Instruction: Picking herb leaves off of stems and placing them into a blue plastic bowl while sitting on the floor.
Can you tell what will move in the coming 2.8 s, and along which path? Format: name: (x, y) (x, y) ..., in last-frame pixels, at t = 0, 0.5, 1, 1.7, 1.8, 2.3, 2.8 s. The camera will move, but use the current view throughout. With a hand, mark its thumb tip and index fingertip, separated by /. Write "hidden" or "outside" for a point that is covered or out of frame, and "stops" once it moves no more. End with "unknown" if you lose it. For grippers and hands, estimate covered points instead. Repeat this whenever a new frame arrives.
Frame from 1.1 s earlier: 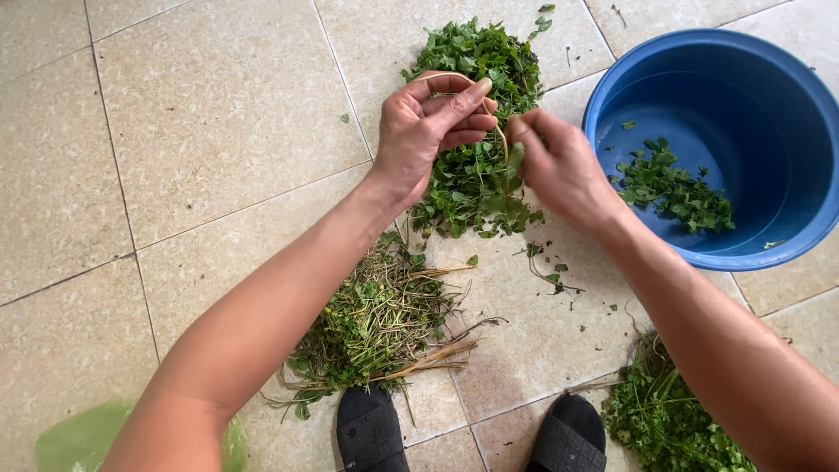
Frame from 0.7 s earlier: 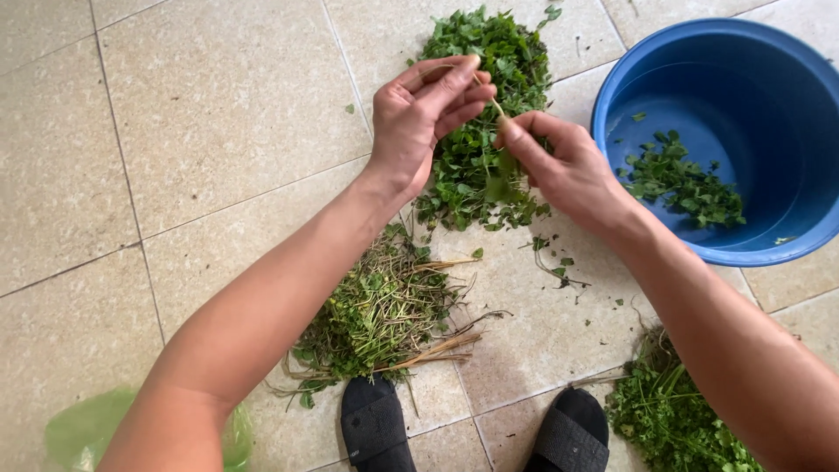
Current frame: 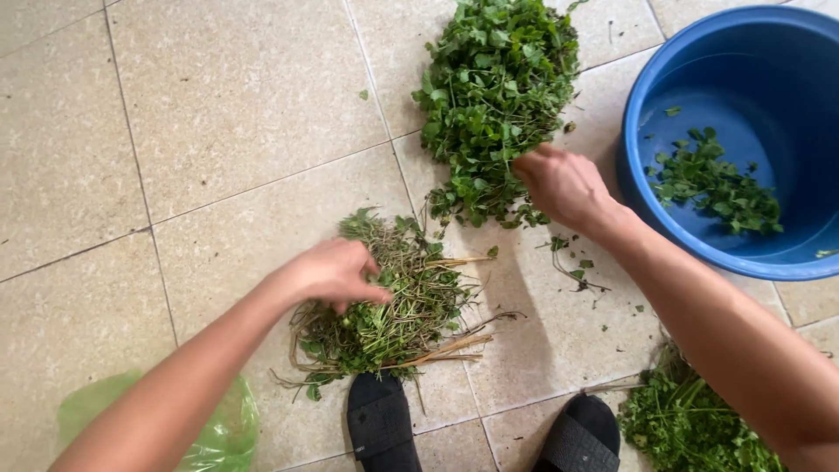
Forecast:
leafy herb sprig: (522, 181) (517, 167) (530, 142) (472, 167) (450, 162) (466, 151) (517, 150)
left hand: (388, 296)/(372, 276) (475, 169)/(477, 163) (506, 108)/(513, 131) (449, 130)/(456, 146) (433, 128)/(444, 145) (437, 109)/(447, 124) (501, 94)/(512, 118)
right hand: (522, 168)/(514, 162) (514, 157)/(517, 151) (528, 136)/(518, 125) (480, 162)/(469, 146) (477, 164)/(466, 144) (486, 145)/(470, 130) (529, 140)/(516, 149)

